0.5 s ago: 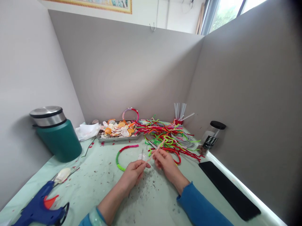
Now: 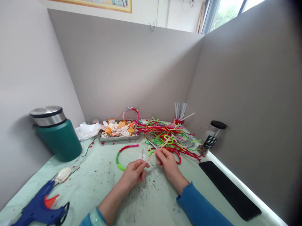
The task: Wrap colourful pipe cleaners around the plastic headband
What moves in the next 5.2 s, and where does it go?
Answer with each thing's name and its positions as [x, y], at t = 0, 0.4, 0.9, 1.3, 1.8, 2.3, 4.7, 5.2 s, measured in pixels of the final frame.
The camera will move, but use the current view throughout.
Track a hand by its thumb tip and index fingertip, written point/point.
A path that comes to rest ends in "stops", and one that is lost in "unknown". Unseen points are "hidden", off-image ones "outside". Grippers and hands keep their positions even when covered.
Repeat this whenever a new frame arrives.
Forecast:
pale pink pipe cleaner: [159, 148] [163, 150] [164, 147] [167, 143] [163, 143] [161, 142] hidden [154, 140]
left hand: [148, 162]/[149, 167] [148, 162]/[148, 168] [136, 158]/[138, 159] [138, 165]/[140, 165] [138, 165]/[142, 165] [141, 165]/[142, 167] unknown
right hand: [155, 151]/[155, 156] [150, 156]/[151, 161] [152, 156]/[153, 159] [151, 158]/[150, 161] [147, 159]/[145, 162] [145, 161]/[145, 163] unknown

